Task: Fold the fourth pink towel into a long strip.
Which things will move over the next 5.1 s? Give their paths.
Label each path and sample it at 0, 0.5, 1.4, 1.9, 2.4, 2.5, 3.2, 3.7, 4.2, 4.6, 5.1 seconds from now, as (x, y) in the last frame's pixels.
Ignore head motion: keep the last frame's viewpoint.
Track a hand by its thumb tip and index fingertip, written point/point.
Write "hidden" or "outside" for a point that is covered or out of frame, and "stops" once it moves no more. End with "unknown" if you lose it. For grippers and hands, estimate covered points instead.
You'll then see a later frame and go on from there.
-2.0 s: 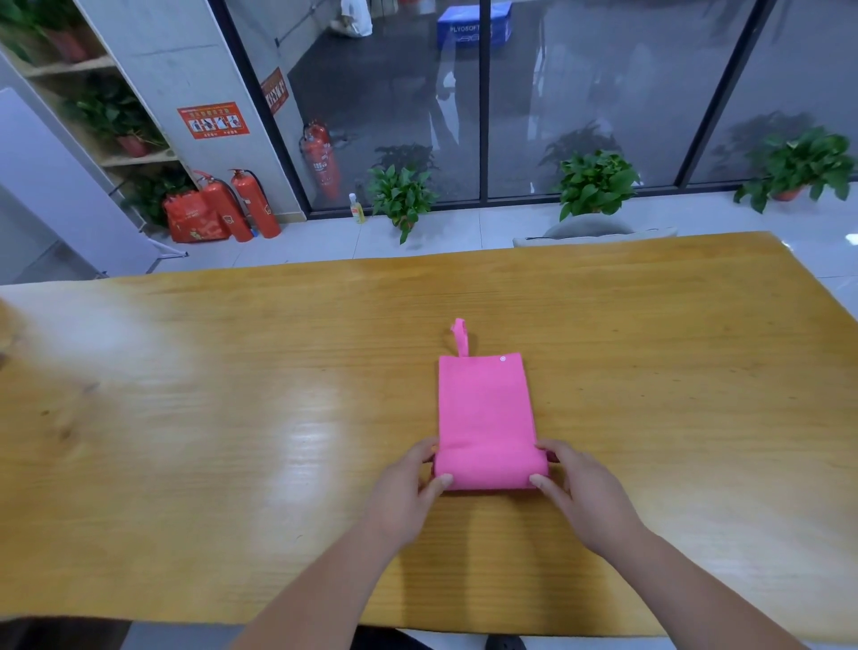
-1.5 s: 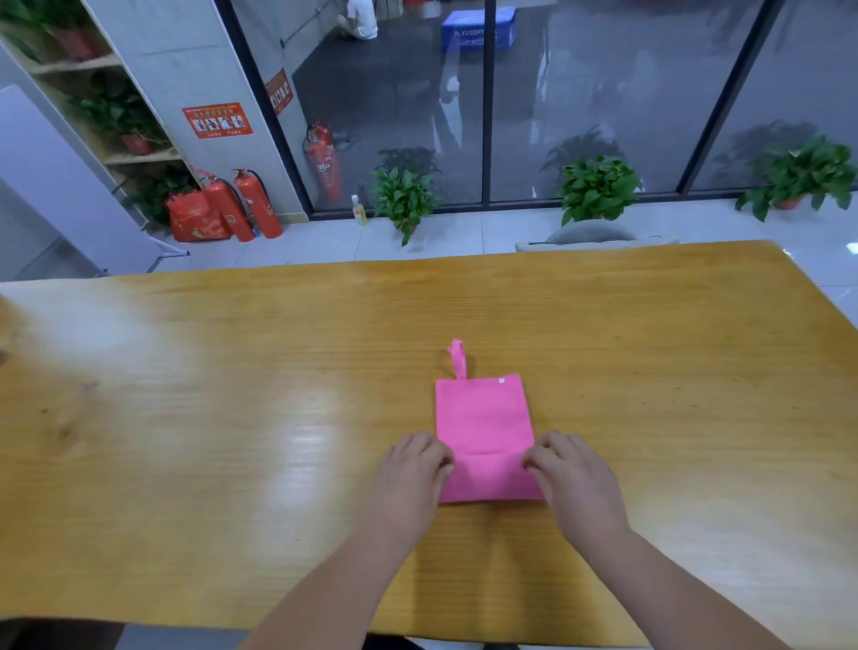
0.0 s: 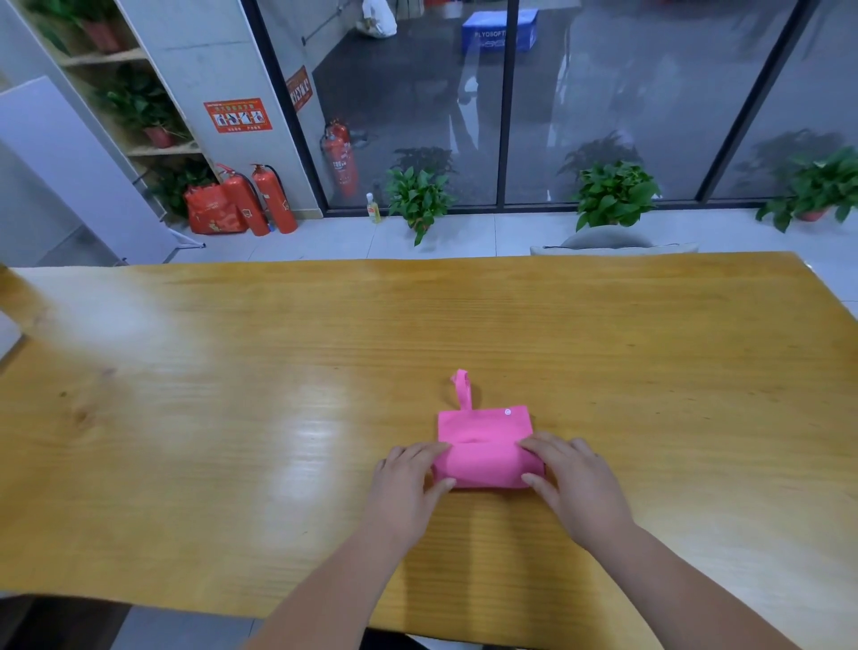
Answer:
pink towel with hanging loop: (485, 449) (482, 476) (452, 476) (450, 487) (451, 494) (451, 497) (489, 486) (465, 473) (455, 449) (394, 447) (240, 460)
left hand: (452, 479)/(447, 444) (446, 465)/(439, 439) (450, 463)/(432, 446) (456, 483)/(437, 429) (466, 493)/(432, 446) (465, 498)/(435, 460) (471, 521)/(480, 446) (491, 472)/(474, 454) (461, 469)/(433, 429) (401, 449)/(375, 431) (243, 456)/(229, 450)
right hand: (525, 480)/(524, 445) (527, 486)/(509, 464) (461, 513)/(470, 470) (491, 507)/(492, 457) (502, 467)/(488, 460) (516, 462)/(493, 454) (533, 425)/(502, 407) (500, 466)/(485, 454) (460, 474)/(445, 456) (412, 460)/(424, 425) (232, 504)/(260, 424)

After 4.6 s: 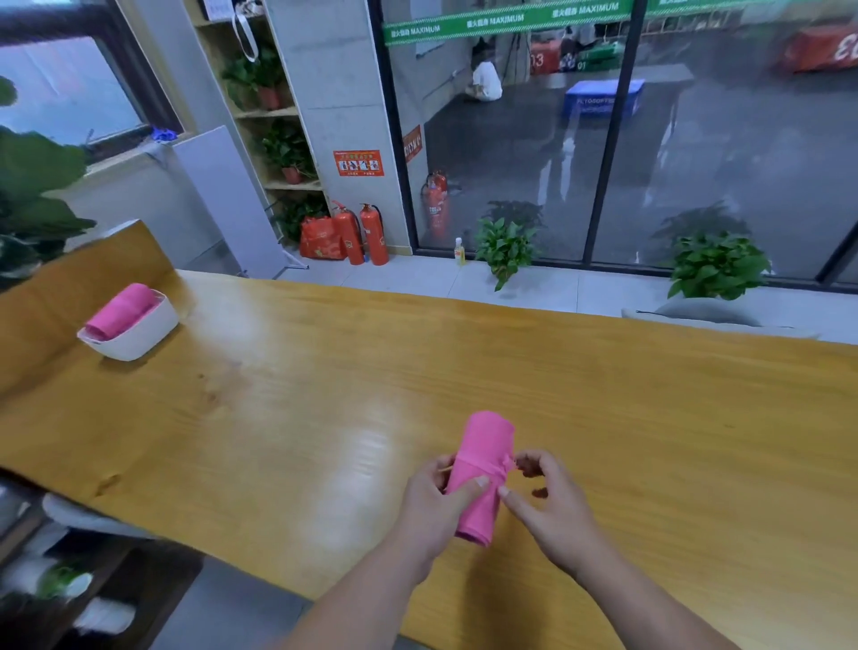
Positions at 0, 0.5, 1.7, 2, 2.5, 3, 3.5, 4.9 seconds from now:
pink towel with hanging loop: (481, 476) (352, 457) (44, 484) (27, 460) (16, 395) (76, 356) (107, 323) (111, 316)
rolled pink towel: (121, 310) (121, 310) (121, 310) (121, 310) (121, 310) (121, 310) (118, 313) (141, 333)
left hand: (489, 478)/(464, 458) (354, 454)/(341, 447) (29, 493)/(18, 460) (13, 467)/outside outside (52, 361)/(52, 343) (71, 322)/(72, 303) (110, 313)/(113, 297)
right hand: (497, 491)/(511, 462) (345, 493)/(373, 430) (33, 499)/(82, 444) (4, 472)/(66, 422) outside/(47, 365) (65, 365)/(102, 333) (95, 328)/(132, 303) (97, 327)/(128, 302)

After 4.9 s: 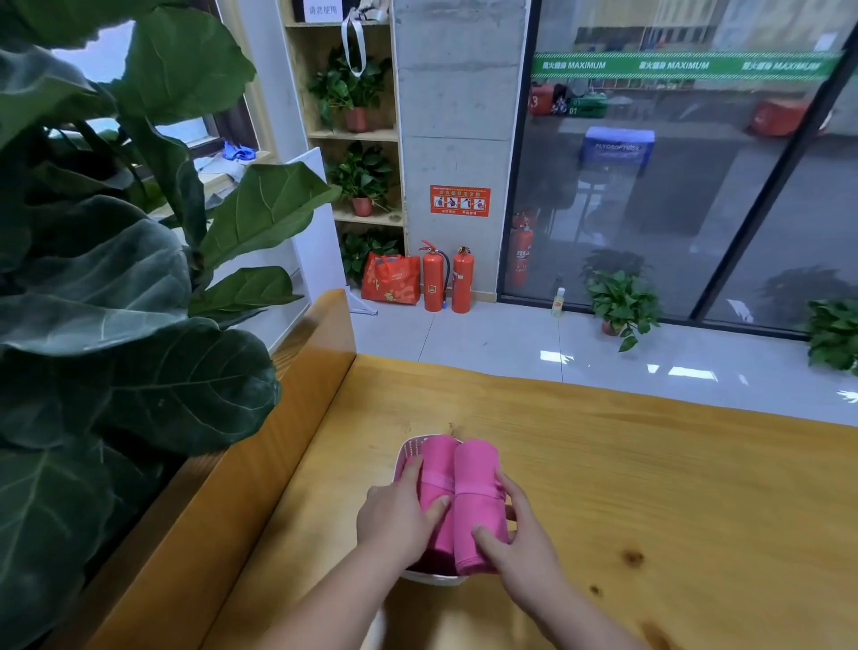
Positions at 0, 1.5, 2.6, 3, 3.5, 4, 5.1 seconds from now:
pink towel with hanging loop: (479, 504) (510, 572) (511, 575) (513, 571) (515, 577) (511, 576) (510, 561)
rolled pink towel: (436, 496) (464, 563) (460, 562) (461, 565) (464, 571) (464, 572) (465, 558)
white plastic basket: (440, 520) (487, 594) (487, 593) (491, 595) (491, 595) (491, 595) (489, 579)
left hand: (448, 488)/(419, 446) (476, 543)/(455, 481) outside/(465, 538) (473, 638)/(466, 546) (479, 538)/(459, 475) (479, 499)/(468, 461) (480, 583)/(447, 515)
right hand: (472, 534)/(491, 470) (504, 555)/(533, 511) outside/(507, 568) (522, 644)/(514, 568) (513, 539)/(511, 494) (498, 496)/(493, 488) (499, 620)/(528, 538)

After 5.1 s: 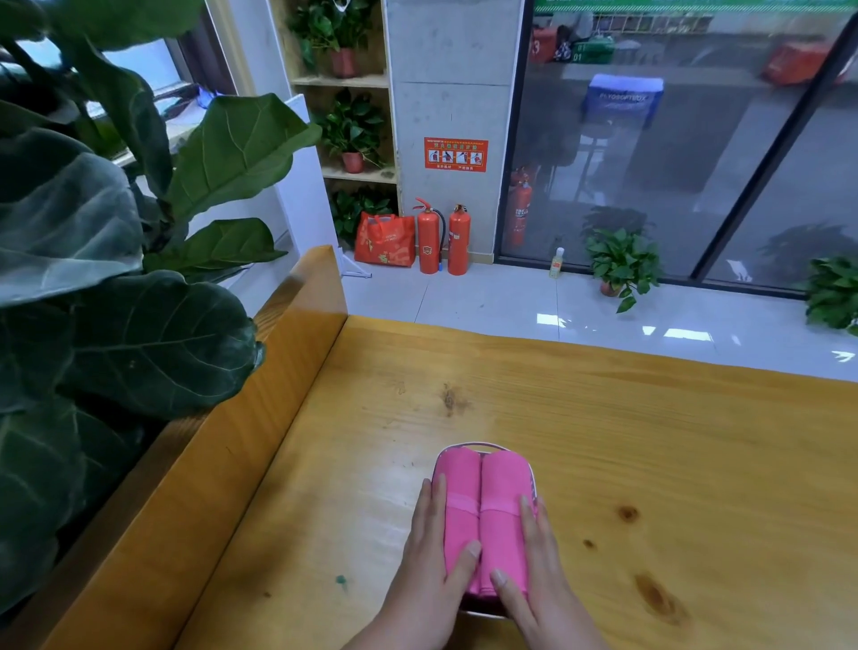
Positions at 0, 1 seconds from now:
pink towel with hanging loop: (505, 519) (467, 400)
rolled pink towel: (460, 516) (433, 400)
white plastic basket: (484, 536) (451, 426)
left hand: (475, 540)/(440, 475) (443, 415)/(418, 368)
right hand: (493, 577)/(524, 496) (453, 432)/(480, 382)

